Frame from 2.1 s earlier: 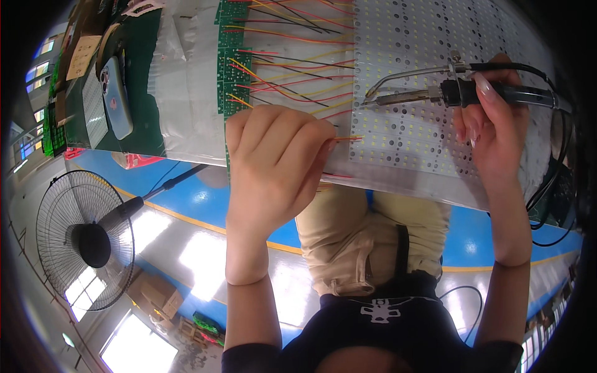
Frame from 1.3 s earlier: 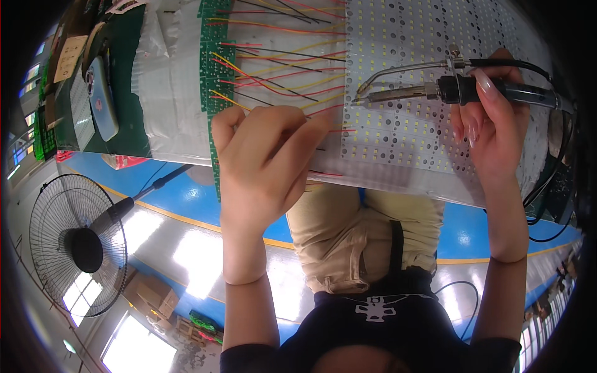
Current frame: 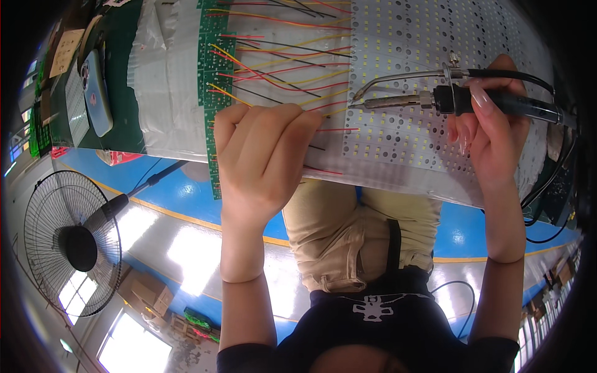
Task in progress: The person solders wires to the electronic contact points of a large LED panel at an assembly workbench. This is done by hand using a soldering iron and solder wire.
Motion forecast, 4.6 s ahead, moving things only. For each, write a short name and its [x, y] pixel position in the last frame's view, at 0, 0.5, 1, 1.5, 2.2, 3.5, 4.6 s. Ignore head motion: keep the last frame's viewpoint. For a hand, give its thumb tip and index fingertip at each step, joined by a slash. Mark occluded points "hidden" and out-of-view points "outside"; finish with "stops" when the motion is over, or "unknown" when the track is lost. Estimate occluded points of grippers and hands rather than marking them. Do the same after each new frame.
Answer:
soldering iron with solder feed tube: [453, 100] [451, 101] [462, 98] [463, 92] [459, 92] [451, 108] [457, 108]
yellow wire: hidden hidden [326, 106] [278, 131] stops
red wire: [331, 130] [331, 130] [331, 130] [333, 146] [316, 136] [332, 121] [332, 121]
right hand: [475, 89]/[470, 86] [470, 97]/[469, 85] [485, 87]/[477, 83] [484, 83]/[480, 80] [481, 83]/[478, 80] [468, 98]/[469, 86] [475, 97]/[474, 86]

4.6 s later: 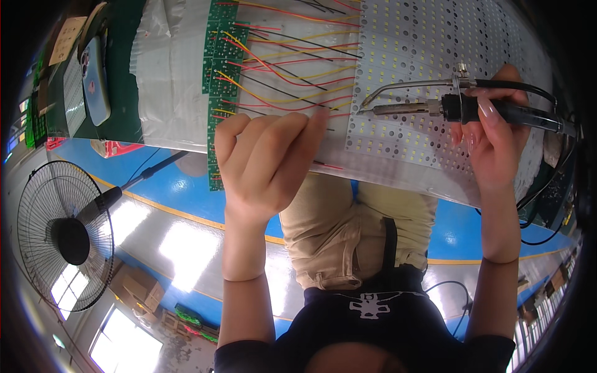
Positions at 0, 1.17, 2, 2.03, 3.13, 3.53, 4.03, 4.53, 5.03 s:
soldering iron with solder feed tube: [459, 108] hidden [458, 96] [458, 97] stops
red wire: [336, 116] [282, 130] [282, 130] [282, 130] [282, 130] [282, 130] [282, 130] [282, 130] hidden
yellow wire: hidden [273, 177] [316, 177] [318, 177] [286, 178] [296, 164] [302, 160] [311, 121] [313, 125]
red wire: [325, 165] [325, 165] [316, 176] [318, 176] [289, 166] [301, 165] [306, 163] [302, 150] [303, 132]
left hand: [297, 142]/[319, 112] [227, 160]/[223, 147] [289, 173]/[293, 162] [288, 173]/[294, 162] [254, 167]/[252, 157] [268, 162]/[265, 157] [270, 163]/[269, 159] [267, 152]/[272, 154] [280, 137]/[282, 141]

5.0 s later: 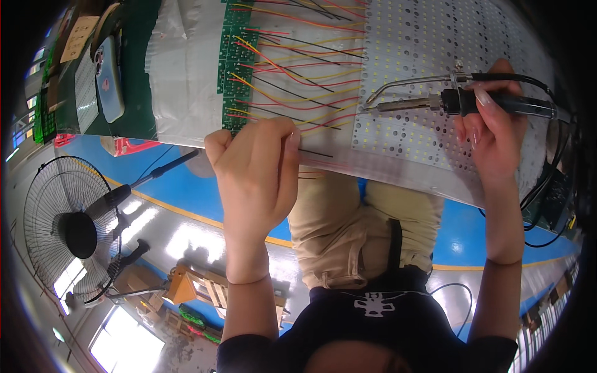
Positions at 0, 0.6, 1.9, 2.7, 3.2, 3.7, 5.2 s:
soldering iron with solder feed tube: [458, 102] [457, 102] [454, 109] [451, 112] [452, 112] [463, 104] [448, 120]
yellow wire: [322, 126] [336, 124] [348, 118] [347, 119] [348, 118] [341, 120] [341, 120]
red wire: [312, 131] [334, 128] [344, 135] [344, 135] [344, 135] [343, 126] [341, 130]
left hand: [290, 136]/[292, 140] [307, 133]/[314, 133] [330, 128]/[333, 128] [331, 129]/[332, 129] [328, 127]/[332, 129] [333, 131]/[333, 122] [320, 136]/[322, 128]
right hand: [476, 94]/[475, 91] [478, 95]/[475, 90] [472, 101]/[472, 95] [466, 103]/[468, 95] [467, 102]/[471, 94] [484, 98]/[479, 89] [463, 115]/[465, 107]

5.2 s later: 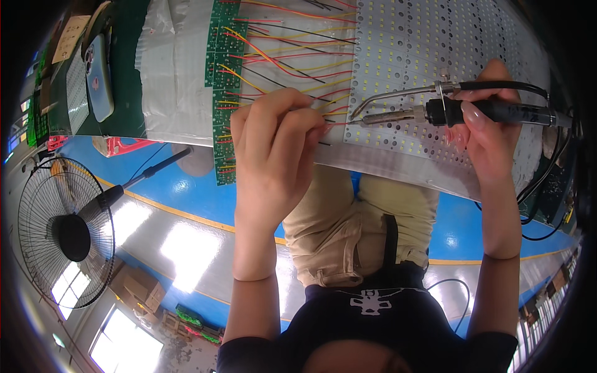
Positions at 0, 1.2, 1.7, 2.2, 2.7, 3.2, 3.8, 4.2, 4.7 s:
soldering iron with solder feed tube: [445, 112] [451, 107] [466, 93] [453, 99] [457, 86] [458, 80] [469, 70] [467, 66] [465, 66]
red wire: [335, 123] [334, 125] [334, 125] [286, 134] stops
left hand: [313, 129]/[316, 121] [307, 123]/[314, 122] [316, 131]/[316, 123] [309, 123]/[319, 111] [320, 103]/[323, 95] [321, 101]/[321, 94] [195, 160]/[197, 162] [232, 174]/[220, 166] [244, 168]/[239, 162]
right hand: [460, 107]/[462, 98] [468, 99]/[469, 91] [491, 85]/[485, 79] [472, 87]/[472, 82] [480, 80]/[477, 75] [483, 76]/[480, 69] [495, 67]/[484, 61] [497, 68]/[479, 56] [493, 67]/[478, 57]

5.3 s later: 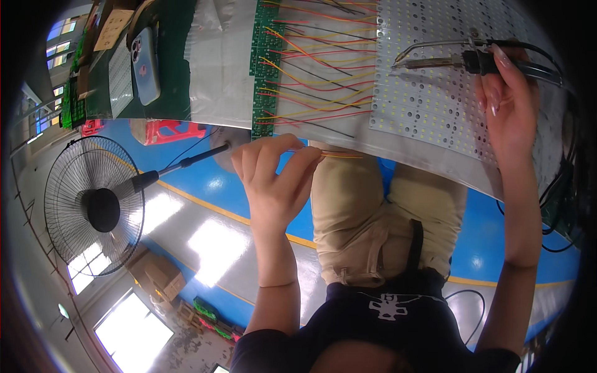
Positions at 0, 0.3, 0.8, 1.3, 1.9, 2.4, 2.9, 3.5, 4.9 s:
soldering iron with solder feed tube: [479, 62] [479, 62] [478, 74] [476, 85] [463, 101] [460, 105] [462, 107] [461, 109] [464, 102]
yellow wire: [338, 157] [351, 163] [357, 160] [359, 105] [367, 115] [367, 118] stops
red wire: [338, 153] [351, 161] [357, 159] hidden hidden hidden hidden hidden hidden
left hand: [314, 160]/[313, 153] [331, 162]/[331, 160] [333, 163]/[340, 157] [337, 130]/[346, 125] [345, 122]/[349, 123] stops

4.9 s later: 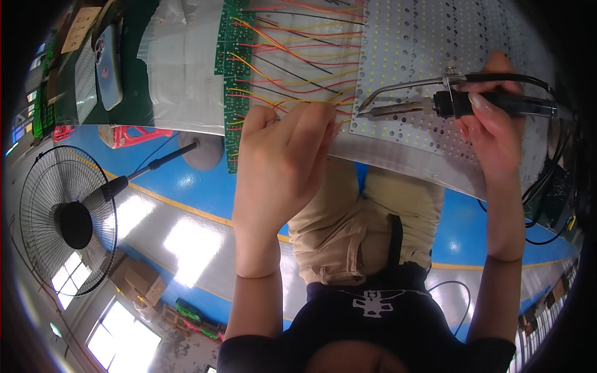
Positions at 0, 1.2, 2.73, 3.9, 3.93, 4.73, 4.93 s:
soldering iron with solder feed tube: [452, 104] [460, 124] [455, 132] [455, 134] [453, 132] [464, 127] [477, 104]
left hand: [321, 127]/[324, 124] [330, 131]/[326, 123] [323, 140]/[330, 125] [322, 142]/[328, 127] [324, 138]/[328, 127] [333, 133]/[326, 127] [320, 137]/[308, 132]
right hand: [470, 97]/[468, 89] [480, 120]/[481, 120] [473, 129]/[476, 125] [467, 124]/[478, 121] [467, 126]/[478, 122] [482, 124]/[489, 123] [499, 107]/[500, 109]

